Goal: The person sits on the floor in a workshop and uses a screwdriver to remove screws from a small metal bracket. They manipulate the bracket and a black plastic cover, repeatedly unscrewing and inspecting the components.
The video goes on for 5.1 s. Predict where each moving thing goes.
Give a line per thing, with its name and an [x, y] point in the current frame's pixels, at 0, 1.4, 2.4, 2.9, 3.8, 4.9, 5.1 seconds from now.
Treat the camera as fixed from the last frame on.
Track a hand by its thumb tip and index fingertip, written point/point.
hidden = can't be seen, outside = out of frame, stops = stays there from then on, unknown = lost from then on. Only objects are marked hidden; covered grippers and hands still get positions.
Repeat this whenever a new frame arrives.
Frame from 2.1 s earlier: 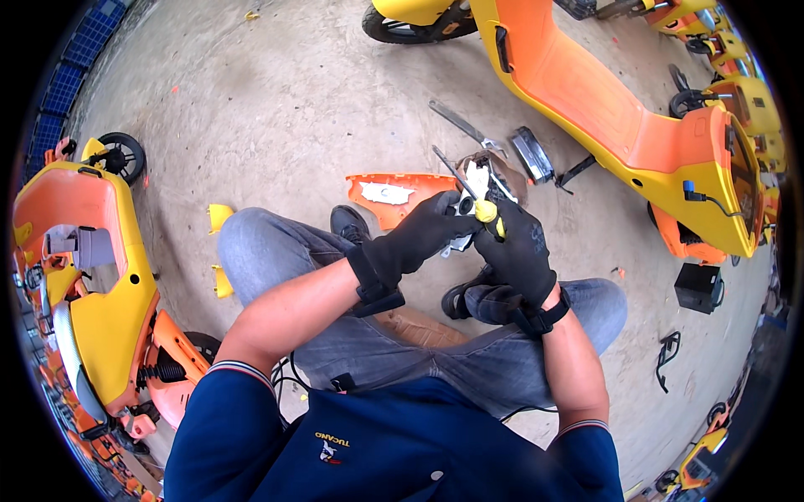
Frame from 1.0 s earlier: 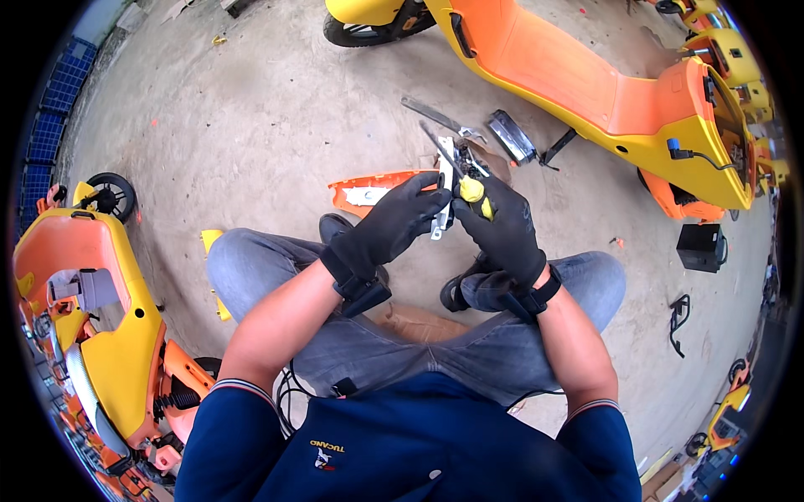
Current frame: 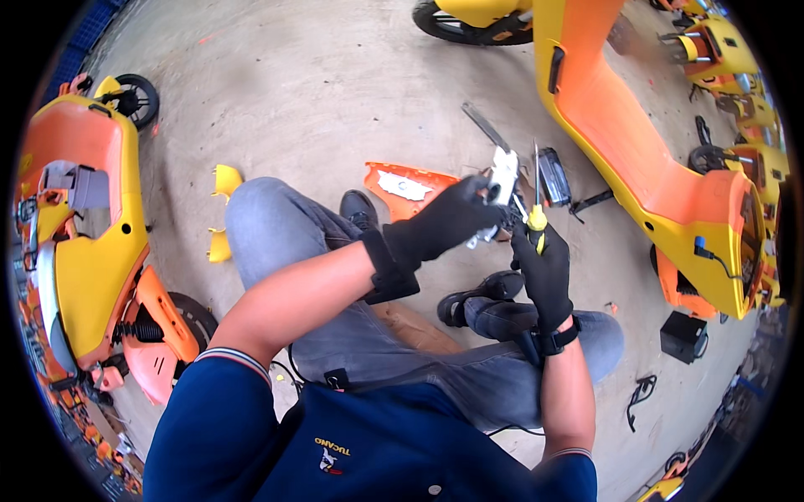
yellow-handled screwdriver: [536, 217] [542, 191] [550, 214] [557, 214] [567, 236] [563, 235] [556, 239]
metal bracket with black plastic cover: [499, 191] [471, 121] [495, 159] [494, 147] [503, 155] [500, 157] [496, 158]
left hand: [502, 213]/[499, 190] [450, 116]/[476, 117] [477, 149]/[496, 153] [492, 174]/[495, 139] [501, 171]/[504, 146] stops
right hand: [518, 234]/[518, 238] [531, 209]/[527, 203] [575, 241]/[579, 224] [589, 243]/[595, 230] [610, 252]/[609, 238] [604, 250]/[597, 239] [598, 253]/[582, 248]

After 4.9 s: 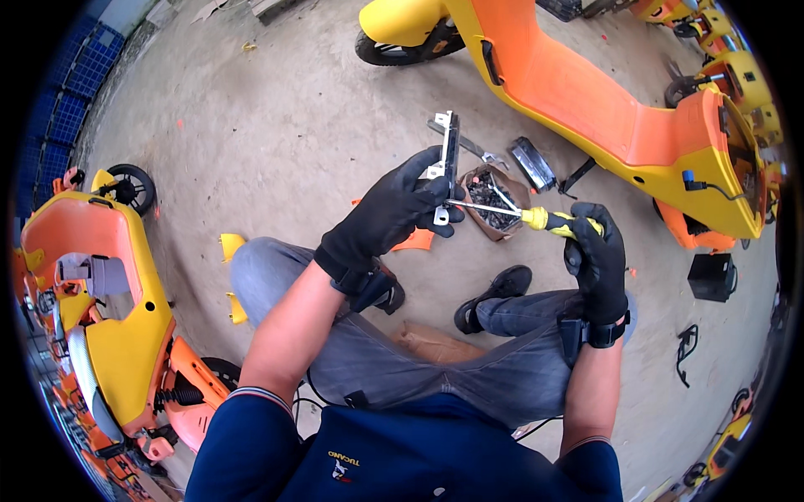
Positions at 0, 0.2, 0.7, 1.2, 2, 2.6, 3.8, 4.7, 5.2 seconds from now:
yellow-handled screwdriver: [535, 218] [529, 224] [519, 233] [517, 235] [522, 237] [531, 230] [515, 230] [518, 230] [505, 233]
metal bracket with black plastic cover: [447, 166] [443, 168] [441, 183] [440, 182] [444, 177] [447, 177] [437, 177] [440, 179] [434, 178]
left hand: [447, 178]/[451, 156] [444, 180]/[450, 156] [440, 203]/[445, 176] [439, 207]/[445, 176] [444, 205]/[446, 171] [447, 201]/[455, 173] [440, 200]/[439, 174] [441, 200]/[443, 176] [431, 203]/[436, 178]
right hand: [579, 219]/[571, 211] [574, 225]/[558, 225] [574, 223]/[553, 233] [556, 241]/[546, 237] [564, 227]/[545, 240] [569, 222]/[558, 225] [565, 225]/[547, 235] [563, 227]/[548, 227] [553, 224]/[536, 233]

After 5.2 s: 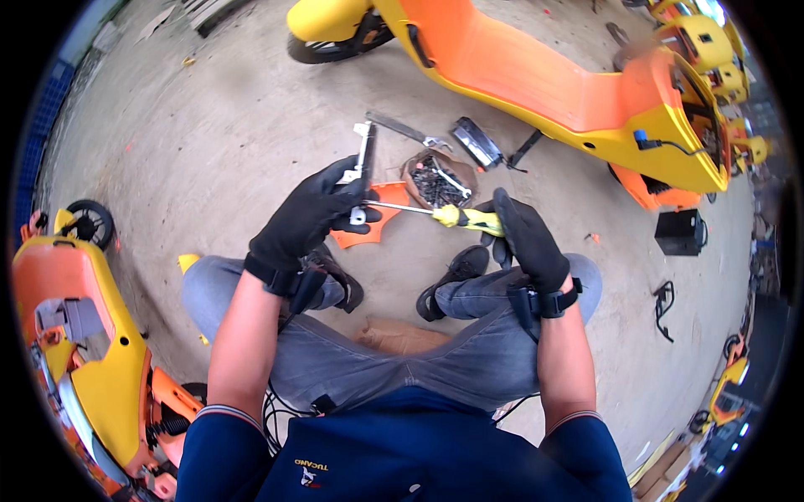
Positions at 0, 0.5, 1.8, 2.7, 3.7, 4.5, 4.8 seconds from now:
yellow-handled screwdriver: [447, 216] [443, 208] [451, 208] [457, 205] [454, 207] [458, 203] [453, 209]
left hand: [363, 195]/[369, 169] [359, 190]/[364, 169] [365, 177]/[371, 161] [367, 183]/[375, 165] stops
right hand: [496, 199]/[480, 211] [491, 195]/[481, 199] [505, 194]/[485, 207] [501, 208]/[496, 200] [503, 202]/[493, 200] [511, 195]/[500, 186] [503, 198]/[489, 205]

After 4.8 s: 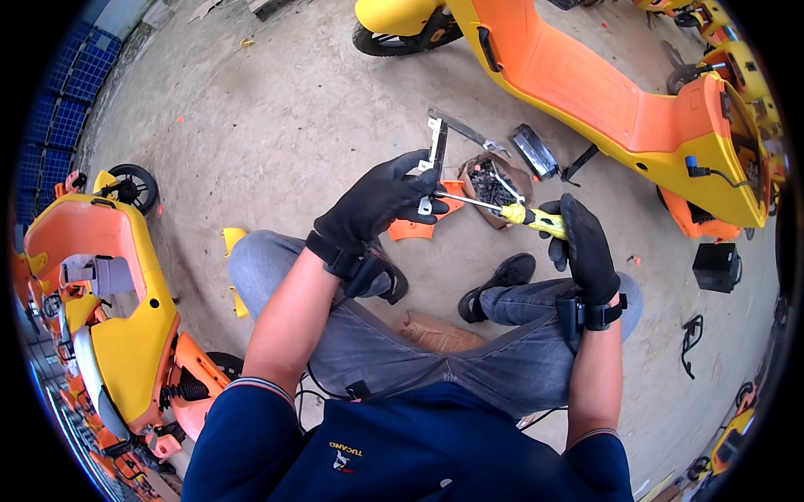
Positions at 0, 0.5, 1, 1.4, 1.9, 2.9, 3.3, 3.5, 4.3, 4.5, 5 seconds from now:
yellow-handled screwdriver: [514, 213] [517, 210] [516, 209] [517, 205] [517, 204] [456, 184] [437, 200] [443, 202] [496, 160] [485, 169] [482, 159]
metal bracket with black plastic cover: [433, 163] [437, 163] [434, 160] [435, 159] [433, 156] [438, 169] [442, 174] [446, 173] [431, 153] [411, 133] [408, 129]
left hand: [436, 177]/[439, 158] [438, 175]/[441, 160] [433, 173]/[437, 158] [435, 170]/[438, 157] [432, 170]/[434, 154] [439, 186]/[449, 178] [441, 180]/[450, 187] [449, 215]/[455, 186] [426, 160]/[440, 157] [401, 141]/[418, 129] [408, 144]/[419, 125]
right hand: [563, 209]/[548, 215] [565, 209]/[552, 206] [559, 215]/[548, 210] [568, 204]/[554, 198] [569, 210]/[559, 201] [448, 204]/[458, 182] [457, 210]/[455, 188] [457, 213]/[455, 191] [472, 188]/[477, 178] [474, 203]/[479, 203] [472, 189]/[473, 187]

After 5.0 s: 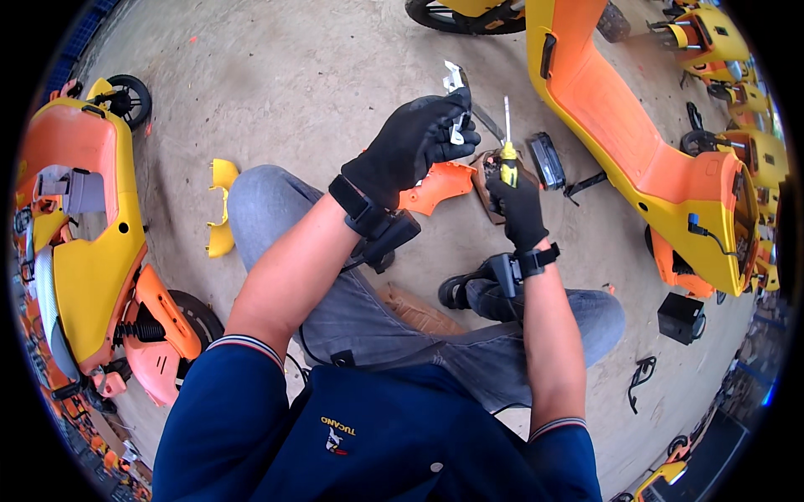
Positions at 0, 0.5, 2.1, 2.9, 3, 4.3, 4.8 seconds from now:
yellow-handled screwdriver: [509, 153] [582, 183] [548, 182] [558, 194] [556, 195] [548, 207] [549, 207]
metal bracket with black plastic cover: [459, 103] [510, 200] [473, 156] [466, 160] [466, 161] [463, 166] [464, 171]
left hand: [457, 118]/[469, 103] [504, 178]/[511, 204] [468, 127]/[496, 129] [463, 126]/[487, 142] [465, 128]/[487, 142] [482, 146]/[489, 136] [484, 152]/[488, 139]
right hand: [492, 179]/[493, 177] [551, 195]/[545, 172] [536, 219]/[537, 201] [589, 226]/[588, 208] [588, 227]/[586, 208] [595, 225]/[568, 223] [583, 226]/[574, 216]

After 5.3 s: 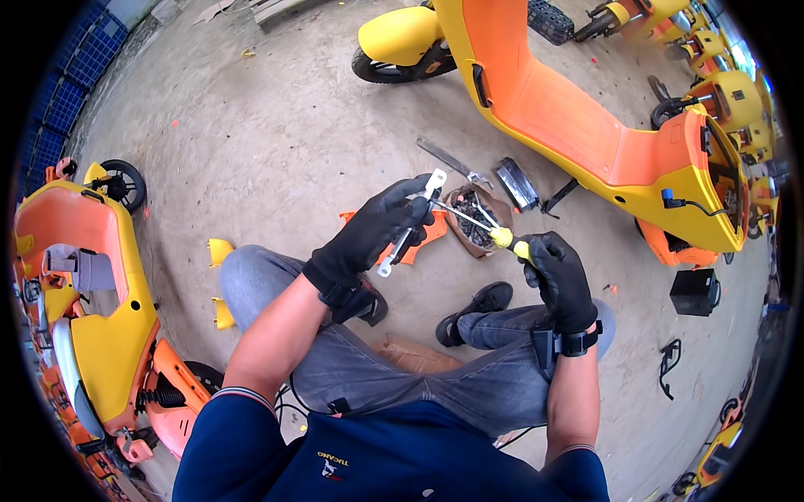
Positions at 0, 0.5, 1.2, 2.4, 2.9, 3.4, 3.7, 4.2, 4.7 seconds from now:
yellow-handled screwdriver: [501, 237] [493, 240] [487, 244] [492, 230] [492, 224] [496, 233] stops
metal bracket with black plastic cover: [413, 221] [402, 217] [394, 220] [404, 216] [400, 216] [407, 219] stops
left hand: [424, 201]/[431, 184] [412, 199]/[421, 183] [409, 199]/[419, 193] [414, 196]/[423, 181] [408, 195]/[418, 187] [418, 205]/[424, 193] stops
right hand: [535, 245]/[524, 244] [534, 263]/[519, 252] [506, 269]/[507, 251] [536, 232]/[516, 239] [530, 244]/[523, 234] [531, 247]/[523, 244] [536, 239]/[528, 233] [536, 242]/[528, 234] [540, 239]/[522, 248]

